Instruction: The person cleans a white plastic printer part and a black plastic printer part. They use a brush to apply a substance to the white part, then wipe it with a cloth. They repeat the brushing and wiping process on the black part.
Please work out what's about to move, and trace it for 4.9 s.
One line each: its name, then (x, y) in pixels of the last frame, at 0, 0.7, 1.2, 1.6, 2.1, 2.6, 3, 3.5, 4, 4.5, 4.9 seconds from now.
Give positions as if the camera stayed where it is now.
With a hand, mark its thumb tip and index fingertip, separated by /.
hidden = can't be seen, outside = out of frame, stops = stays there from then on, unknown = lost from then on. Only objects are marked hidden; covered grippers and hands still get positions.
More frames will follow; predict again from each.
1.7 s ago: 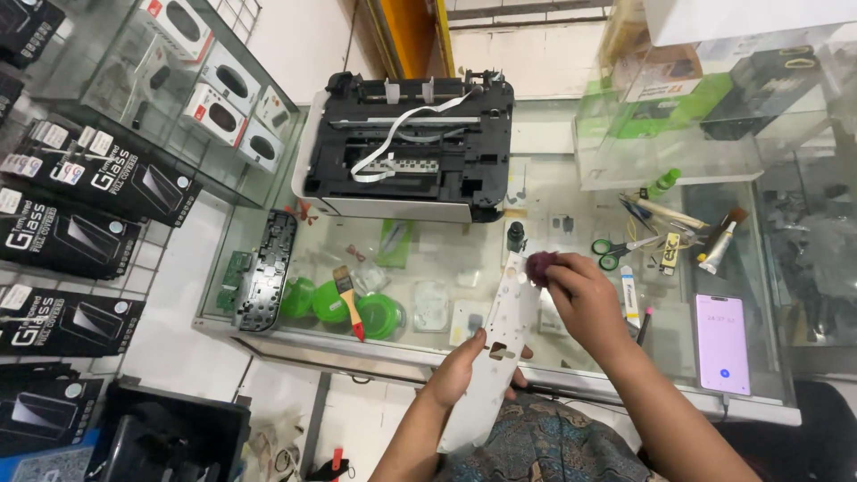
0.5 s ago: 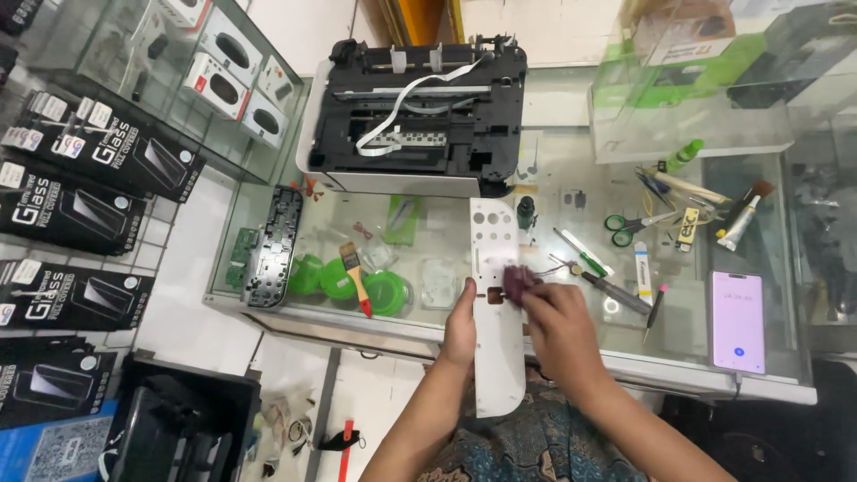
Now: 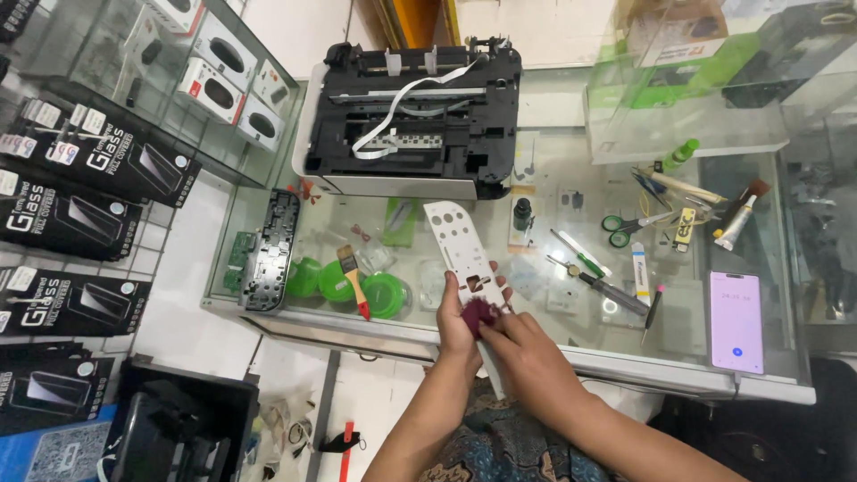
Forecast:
white plastic printer control panel cover: (471, 278) (425, 288) (448, 282) (453, 270) (453, 270) (453, 270) (453, 270) (453, 270) (445, 263) (442, 262) (458, 267)
maroon cleaning cloth: (478, 315) (547, 345) (582, 315) (541, 316) (484, 315) (497, 318) (498, 324) (425, 278) (502, 289) (469, 274) (445, 264)
left hand: (449, 275)/(490, 267) (406, 282)/(423, 261) (449, 262)/(401, 266) (438, 286)/(405, 270) (482, 326)/(475, 307) (481, 319)/(474, 287) (512, 356)/(499, 304) (433, 283)/(423, 270) (502, 305)/(505, 292) (496, 294)/(500, 283) (447, 282)/(448, 267)
right hand: (492, 358)/(480, 326) (572, 349)/(556, 337) (594, 314)/(595, 308) (553, 323)/(547, 316) (508, 315)/(505, 301) (513, 329)/(505, 304) (516, 324)/(505, 315) (496, 326)/(511, 278) (485, 322)/(507, 291) stops

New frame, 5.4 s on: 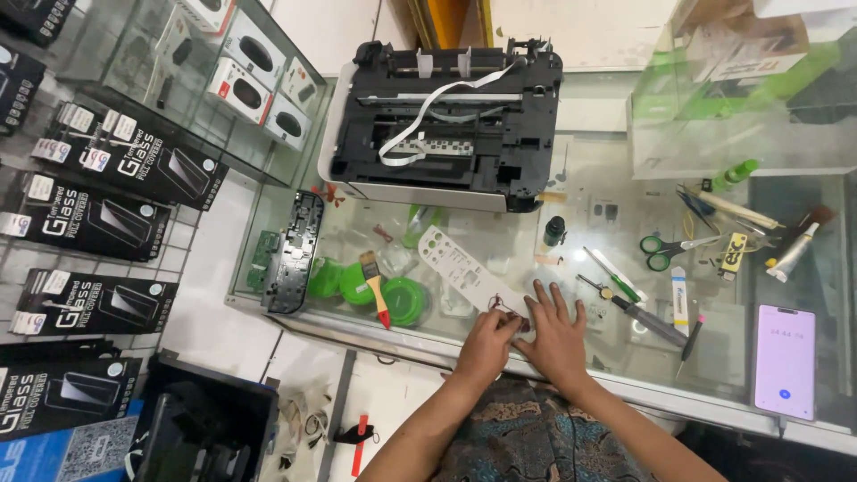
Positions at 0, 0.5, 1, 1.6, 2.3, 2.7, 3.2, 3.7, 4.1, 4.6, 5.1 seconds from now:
white plastic printer control panel cover: (473, 277) (477, 284) (473, 277) (476, 285) (470, 278) (489, 285) (472, 294) (380, 320) (324, 271) (322, 249) (314, 241)
maroon cleaning cloth: (513, 319) (419, 242) (513, 304) (415, 231) (496, 300) (418, 266) stops
left hand: (507, 339)/(519, 321) (418, 255)/(416, 237) (505, 326)/(520, 301) (409, 239)/(416, 226) (490, 316)/(500, 301) (425, 277)/(408, 260) (492, 326)/(485, 304) (373, 358)/(370, 334) (373, 429)/(379, 415) (363, 440)/(371, 429) (361, 464)/(369, 453)
right hand: (518, 343)/(528, 300) (504, 338)/(529, 301) (504, 335)/(524, 300) (503, 340)/(527, 304) (507, 339)/(526, 302) (511, 339)/(533, 304) (515, 368)/(533, 314) (424, 358)/(423, 355) (342, 308)/(346, 307) (322, 280)/(346, 261) (322, 275)/(325, 243)

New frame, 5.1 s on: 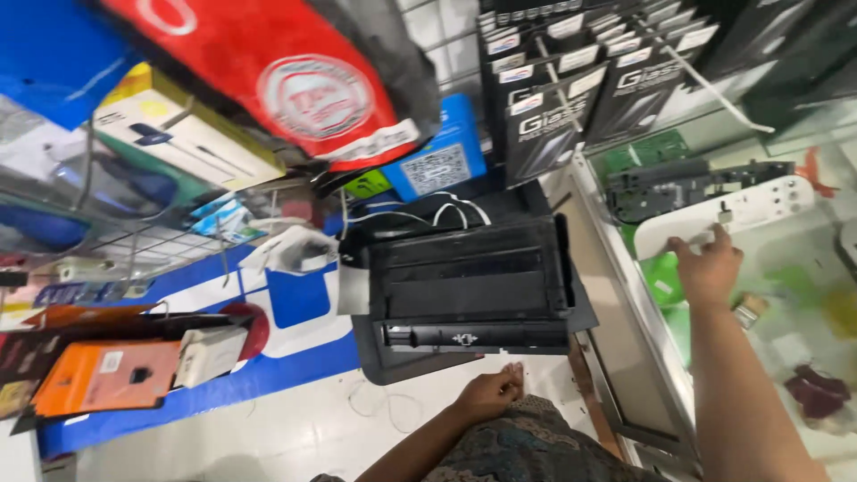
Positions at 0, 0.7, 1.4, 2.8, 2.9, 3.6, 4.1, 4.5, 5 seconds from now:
paintbrush with red-tipped wooden handle: (743, 317) (743, 317) (743, 317) (743, 317) (743, 317) (699, 317) outside outside outside
black plastic printer paper tray: (469, 287) (471, 289) (429, 273) outside outside outside outside outside outside
left hand: (514, 391)/(522, 388) (490, 366)/(482, 325) (393, 314)/(380, 299) outside outside (694, 323)/(714, 314) outside outside outside
right hand: (671, 241)/(716, 224) (559, 336)/(586, 366) (581, 316)/(561, 310) outside outside outside outside outside outside

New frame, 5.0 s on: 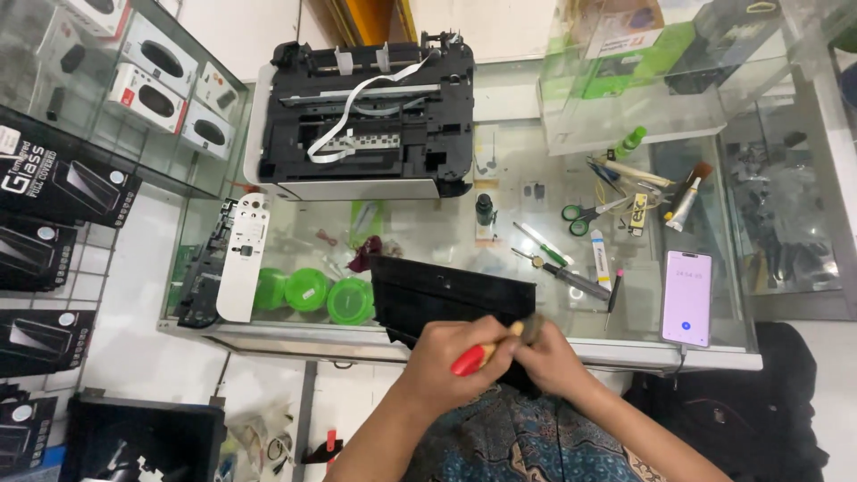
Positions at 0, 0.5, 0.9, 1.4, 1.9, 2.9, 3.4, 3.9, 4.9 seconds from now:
paintbrush with red-tipped wooden handle: (498, 343) (408, 290) (399, 294) (468, 353) (471, 342) (530, 337) (458, 309) (467, 343) (391, 279)
black plastic printer paper tray: (453, 311) (466, 302) (473, 293) (458, 288) (466, 295) (480, 305) (486, 293) (502, 276) (505, 286)
left hand: (514, 343)/(507, 346) (419, 305)/(423, 283) (407, 303)/(412, 291) (475, 358)/(488, 351) (466, 347)/(476, 337) (543, 347)/(552, 319) (470, 321)/(469, 297) (473, 348)/(481, 333) (392, 290)/(386, 258)
right hand: (507, 341)/(519, 355) (510, 326)/(507, 310) (514, 331)/(512, 313) (509, 345)/(503, 330) (517, 344)/(509, 322) (545, 338)/(544, 339) (543, 311)/(538, 302) (569, 290)/(564, 282) (574, 314)/(570, 290)

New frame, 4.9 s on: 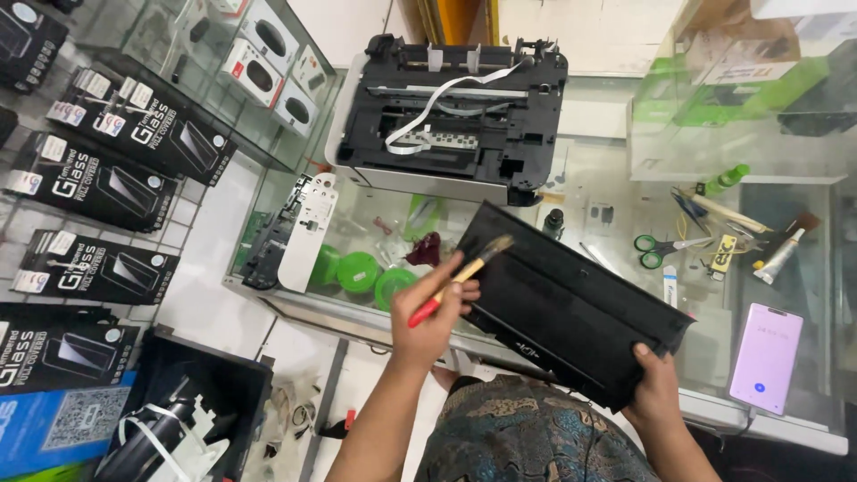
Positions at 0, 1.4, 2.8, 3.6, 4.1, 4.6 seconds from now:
paintbrush with red-tipped wooden handle: (462, 277) (525, 292) (500, 280) (453, 279) (445, 273) (500, 321)
black plastic printer paper tray: (569, 305) (552, 309) (552, 305) (520, 331) (527, 313) (528, 301)
left hand: (459, 288)/(458, 255) (524, 312)/(528, 283) (512, 292)/(508, 267) (464, 287)/(467, 275) (452, 285)/(454, 272) (491, 322)/(508, 310)
right hand: (635, 347)/(633, 322) (611, 349)/(606, 342) (607, 347)/(610, 340) (639, 288)/(557, 271) (540, 332)/(543, 318) (542, 329)/(545, 328)

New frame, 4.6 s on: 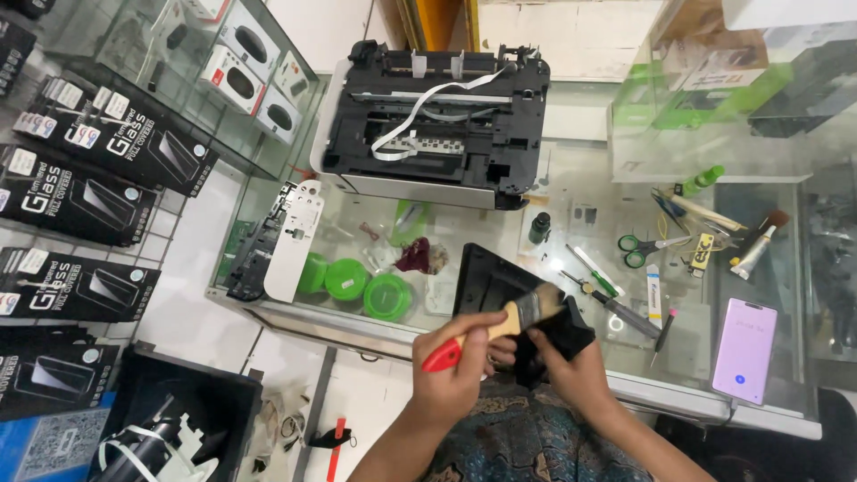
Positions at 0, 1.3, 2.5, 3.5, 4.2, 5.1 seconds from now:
paintbrush with red-tipped wooden handle: (495, 328) (488, 309) (505, 365) (531, 355) (428, 273) (433, 283)
black plastic printer paper tray: (520, 305) (569, 306) (617, 268) (600, 279) (526, 303) (526, 303)
left hand: (487, 330)/(503, 317) (487, 324)/(496, 304) (502, 359)/(504, 375) (534, 368)/(546, 362) (449, 279)/(439, 268) (444, 295)/(434, 268)
right hand: (534, 333)/(537, 332) (581, 326)/(598, 304) (668, 294)/(688, 278) (632, 309)/(648, 298) (580, 316)/(584, 293) (540, 338)/(548, 343)

